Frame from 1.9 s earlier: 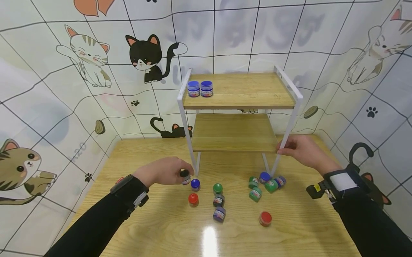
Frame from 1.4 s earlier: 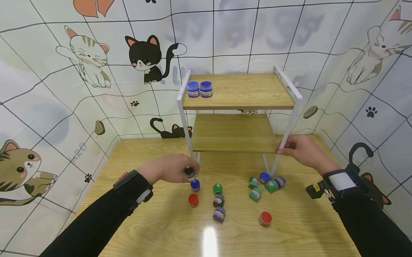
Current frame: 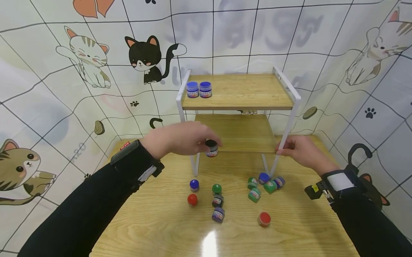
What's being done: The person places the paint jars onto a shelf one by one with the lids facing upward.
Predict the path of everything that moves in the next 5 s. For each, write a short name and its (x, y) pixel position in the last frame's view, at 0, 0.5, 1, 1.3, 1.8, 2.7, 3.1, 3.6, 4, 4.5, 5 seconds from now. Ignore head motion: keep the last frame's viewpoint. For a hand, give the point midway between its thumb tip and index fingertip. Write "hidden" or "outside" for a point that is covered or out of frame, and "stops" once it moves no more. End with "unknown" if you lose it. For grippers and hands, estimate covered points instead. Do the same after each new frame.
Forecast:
black paint jar: (212, 148) (218, 126) (225, 103) (224, 92) (220, 89) stops
left hand: (218, 149) (225, 128) (233, 102) (232, 89) (228, 86) (226, 87) (227, 84) (224, 96) (221, 119) (213, 152) (204, 171)

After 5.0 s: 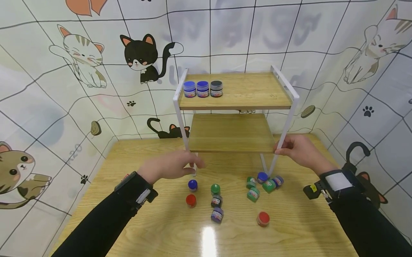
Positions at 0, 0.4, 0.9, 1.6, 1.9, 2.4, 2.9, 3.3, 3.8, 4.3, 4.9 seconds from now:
left hand: (202, 171) (198, 178) (197, 184) (200, 188) (200, 187) (198, 185) stops

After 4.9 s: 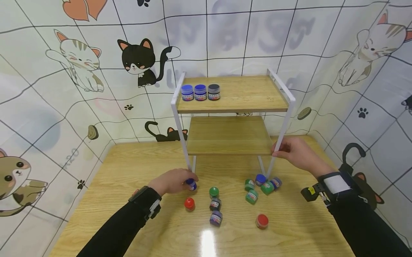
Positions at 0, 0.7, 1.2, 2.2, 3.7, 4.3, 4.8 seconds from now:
blue paint jar: (191, 184) (196, 179) (200, 171) (214, 155) (228, 93) stops
left hand: (196, 186) (202, 182) (206, 174) (220, 158) (237, 92) stops

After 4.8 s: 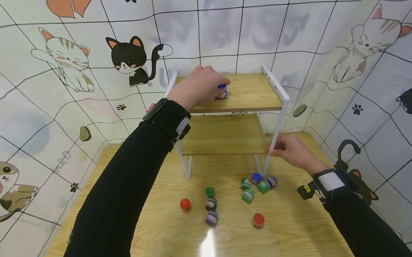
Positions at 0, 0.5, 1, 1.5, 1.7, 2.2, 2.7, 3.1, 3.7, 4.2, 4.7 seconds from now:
left hand: (227, 91) (228, 90) (230, 86) (223, 108) (219, 120) (208, 147) (202, 178) (196, 192) (192, 207) (189, 210) (191, 206)

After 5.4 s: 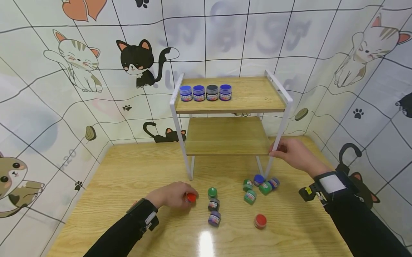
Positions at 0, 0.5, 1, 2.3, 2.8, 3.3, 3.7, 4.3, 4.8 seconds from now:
red paint jar: (191, 198) (191, 200) (191, 198) (193, 192) (195, 187) (200, 179) (205, 168) (218, 154) (226, 141)
left hand: (196, 201) (195, 204) (196, 201) (199, 193) (201, 188) (205, 181) (211, 172) (223, 157) (231, 144)

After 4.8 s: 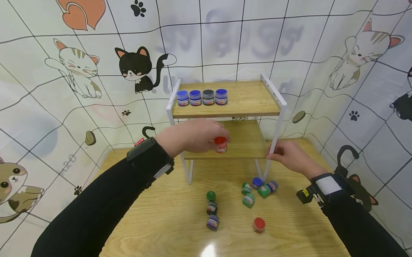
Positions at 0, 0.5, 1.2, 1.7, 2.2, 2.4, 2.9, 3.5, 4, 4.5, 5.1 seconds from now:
red paint jar: (221, 144) (229, 126) (238, 98) (236, 95) stops
left hand: (227, 147) (236, 128) (244, 100) (240, 96) (237, 97) (237, 97) (242, 93) (232, 105) (225, 130) (217, 166) (210, 190)

